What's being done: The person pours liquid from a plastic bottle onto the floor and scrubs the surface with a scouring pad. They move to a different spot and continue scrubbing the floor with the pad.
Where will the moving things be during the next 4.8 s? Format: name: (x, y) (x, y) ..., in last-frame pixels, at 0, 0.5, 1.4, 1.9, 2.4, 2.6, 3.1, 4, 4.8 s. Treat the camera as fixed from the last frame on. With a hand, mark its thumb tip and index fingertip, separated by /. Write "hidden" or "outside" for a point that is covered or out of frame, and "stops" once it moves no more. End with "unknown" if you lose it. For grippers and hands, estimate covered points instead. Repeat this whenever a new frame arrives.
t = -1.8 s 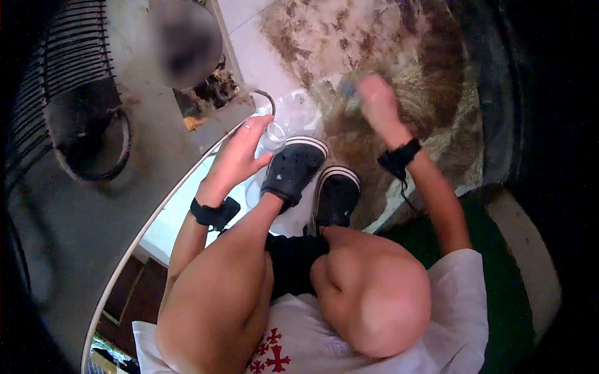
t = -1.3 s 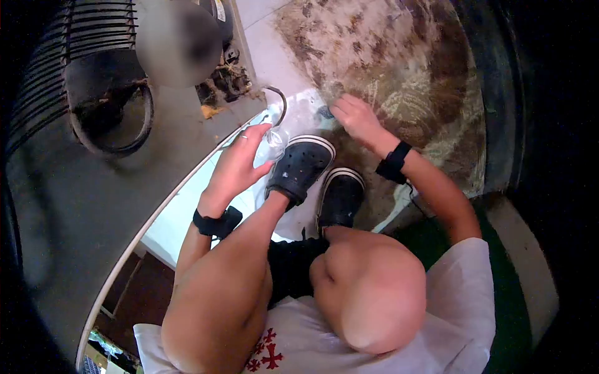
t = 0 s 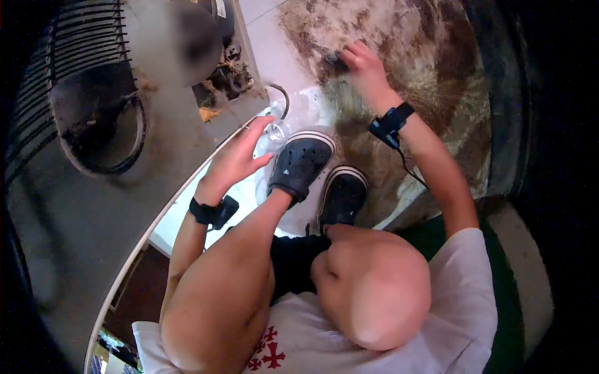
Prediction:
steel scouring pad: (335, 61) (319, 94) (319, 114) (319, 52) (306, 98) (326, 66) (305, 93) (319, 71) (304, 79)
small clear plastic bottle: (274, 135) (270, 137) (266, 137) stops
left hand: (271, 157)/(273, 118) (269, 155)/(268, 116) (267, 157)/(264, 118) (263, 158)/(260, 118) (262, 157)/(259, 117) (262, 158)/(257, 117) (257, 155)/(250, 119) stops
right hand: (346, 63)/(345, 59) (333, 103)/(331, 99) (330, 110)/(325, 106) (331, 61)/(331, 57) (313, 103)/(313, 96) (337, 72)/(332, 64) (319, 94)/(316, 90) (331, 72)/(330, 69) (315, 86)/(317, 83)

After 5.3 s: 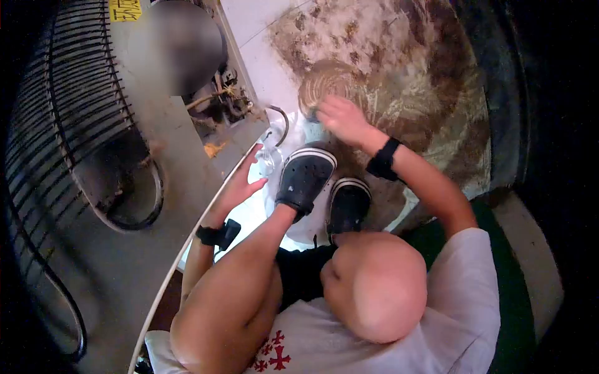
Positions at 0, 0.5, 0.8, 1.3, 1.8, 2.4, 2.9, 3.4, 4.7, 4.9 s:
steel scouring pad: (314, 115) (351, 77) (358, 102) (362, 67) (345, 91) (373, 64) (339, 85) (362, 98) (417, 75) (386, 79)
small clear plastic bottle: (268, 161) (272, 160) (276, 160) (275, 161) (275, 160) (277, 158) (275, 160) (277, 157) (331, 133) (335, 134)
left hand: (265, 181)/(260, 144) (270, 180)/(265, 141) (274, 177)/(272, 138) (272, 180)/(269, 141) (276, 179)/(273, 141) (276, 179)/(274, 140) (273, 178)/(271, 140) (275, 178)/(277, 140) (321, 151)/(334, 113) (326, 151)/(340, 114)
right hand: (326, 121)/(324, 115) (365, 78)/(365, 76) (370, 100)/(369, 98) (374, 70)/(371, 68) (364, 92)/(358, 87) (385, 69)/(382, 64) (356, 87)/(353, 83) (378, 98)/(372, 93) (427, 85)/(423, 78) (400, 85)/(400, 83)

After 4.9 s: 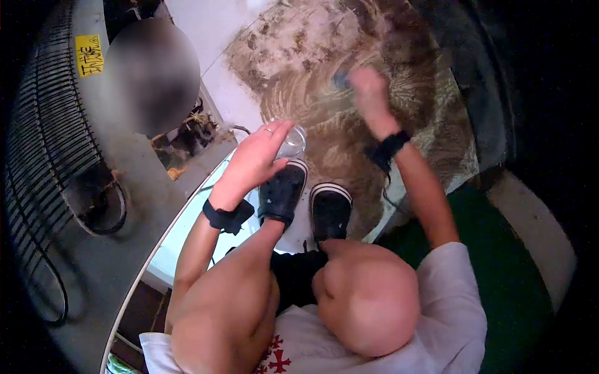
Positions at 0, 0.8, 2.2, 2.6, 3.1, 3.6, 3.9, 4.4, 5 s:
steel scouring pad: (342, 80) (351, 62) (405, 74) (385, 92) (381, 85) (396, 87) (396, 87) (403, 72) (427, 49)
small clear plastic bottle: (290, 142) (290, 145) (298, 146) (288, 142) (287, 139) (366, 133) (394, 140) stops
left hand: (285, 160)/(292, 123) (285, 166)/(291, 129) (291, 166)/(300, 130) (285, 163)/(290, 125) (284, 160)/(288, 123) (367, 159)/(387, 129) (398, 156)/(416, 129) (396, 80)/(402, 77) (422, 55)/(424, 52)
right hand: (357, 82)/(356, 81) (363, 67)/(358, 60) (409, 86)/(405, 77) (392, 102)/(386, 97) (389, 93)/(389, 86) (427, 129)/(441, 112) (432, 170)/(443, 152) (431, 188)/(444, 179) (451, 182)/(459, 173)

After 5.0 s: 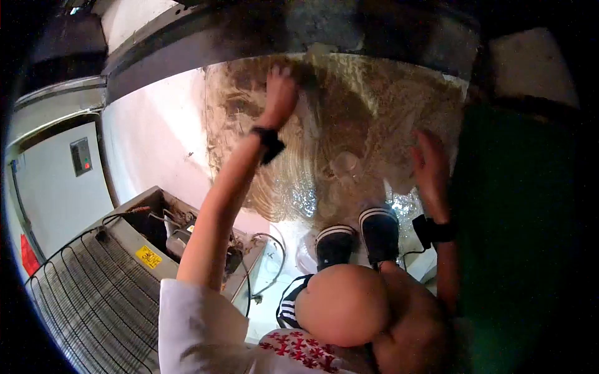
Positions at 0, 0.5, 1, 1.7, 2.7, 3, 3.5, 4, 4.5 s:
steel scouring pad: (294, 73) (300, 69) (284, 69) (285, 123) (261, 103) (266, 112) (249, 96) (228, 68) (228, 69)
left hand: (294, 85)/(294, 79) (290, 79)/(290, 75) (280, 81)/(286, 69) (274, 129)/(278, 113) (250, 106)/(249, 94) (255, 116)/(257, 105) (239, 94)/(243, 85) (235, 67)/(233, 65) (230, 65)/(230, 66)
right hand: (417, 148)/(417, 131) (406, 147)/(406, 131) (411, 150)/(411, 133) (404, 150)/(402, 134) (410, 147)/(410, 131) (402, 147)/(401, 132) (407, 147)/(406, 134) (407, 144)/(407, 129) (421, 148)/(420, 133)

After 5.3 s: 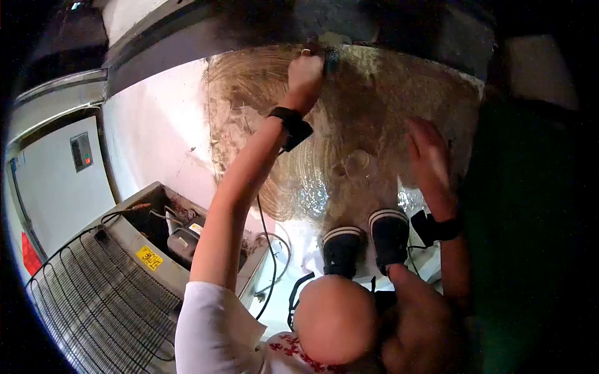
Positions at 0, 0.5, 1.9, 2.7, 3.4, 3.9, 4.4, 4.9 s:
steel scouring pad: (328, 60) (264, 55) (345, 74) (299, 93) (319, 86) (296, 54) (333, 75) (312, 102)
left hand: (309, 66)/(309, 66) (257, 54)/(257, 51) (335, 68)/(335, 72) (280, 87)/(281, 79) (309, 89)/(307, 89) (292, 59)/(290, 59) (318, 84)/(314, 79) (301, 108)/(313, 96)
right hand: (413, 136)/(409, 119) (432, 147)/(432, 132) (428, 150)/(429, 133) (409, 151)/(407, 137) (421, 150)/(419, 134) (430, 158)/(431, 142) (429, 161)/(432, 148) (427, 154)/(427, 139)

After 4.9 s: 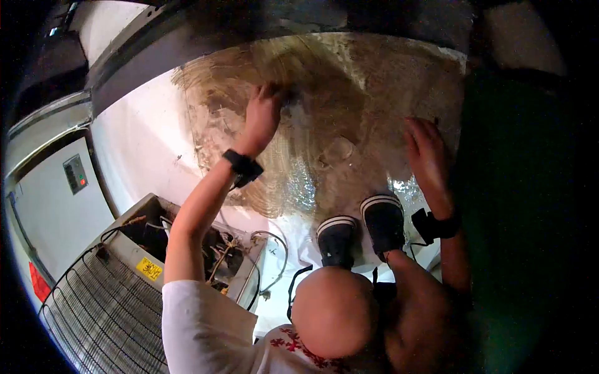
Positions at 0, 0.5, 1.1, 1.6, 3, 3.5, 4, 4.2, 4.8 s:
steel scouring pad: (286, 95) (248, 112) (219, 101) (227, 119) (203, 100) (204, 93) (192, 84) (210, 92) (224, 107)
left hand: (276, 103)/(286, 89) (229, 112)/(232, 100) (215, 105)/(216, 99) (222, 124)/(217, 114) (196, 104)/(192, 95) (196, 96)/(195, 87) (193, 84)/(191, 80) (202, 89)/(200, 85) (213, 105)/(215, 99)
right hand: (410, 135)/(409, 120) (392, 127)/(389, 113) (388, 134)/(384, 119) (389, 136)/(387, 123) (399, 125)/(396, 112) (400, 133)/(397, 120) (403, 139)/(402, 128) (398, 139)/(395, 126) (395, 139)/(391, 125)

